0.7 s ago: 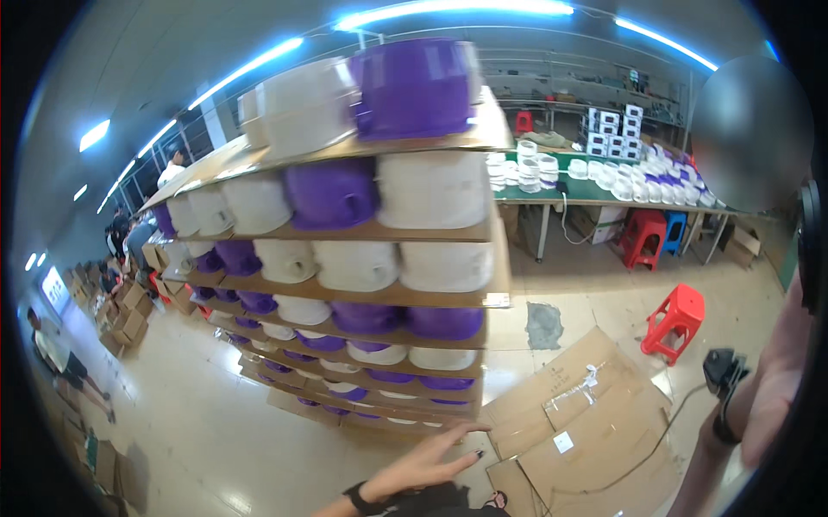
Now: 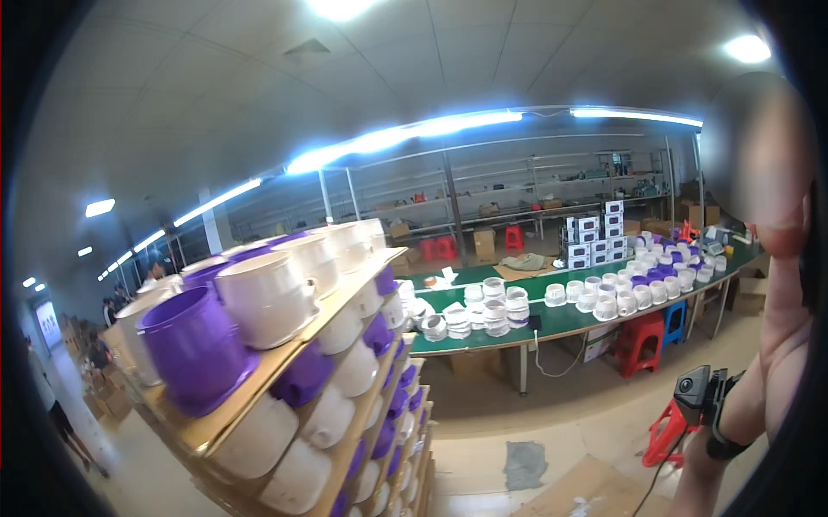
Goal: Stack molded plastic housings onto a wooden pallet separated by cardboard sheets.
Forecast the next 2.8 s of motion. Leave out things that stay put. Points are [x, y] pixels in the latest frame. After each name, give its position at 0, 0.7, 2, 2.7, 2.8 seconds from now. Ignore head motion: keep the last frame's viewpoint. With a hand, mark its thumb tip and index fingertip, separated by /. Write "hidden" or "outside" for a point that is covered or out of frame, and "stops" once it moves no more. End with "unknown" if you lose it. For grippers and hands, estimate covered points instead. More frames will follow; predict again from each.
left hand: outside [477, 411]/[467, 402] [423, 342]/[411, 346] [446, 352]/[434, 359] [447, 354]/[435, 361]
right hand: [766, 316]/[777, 207] [578, 226]/[570, 184] [384, 209]/[376, 200] [306, 251]/[289, 257] [307, 251]/[290, 256]

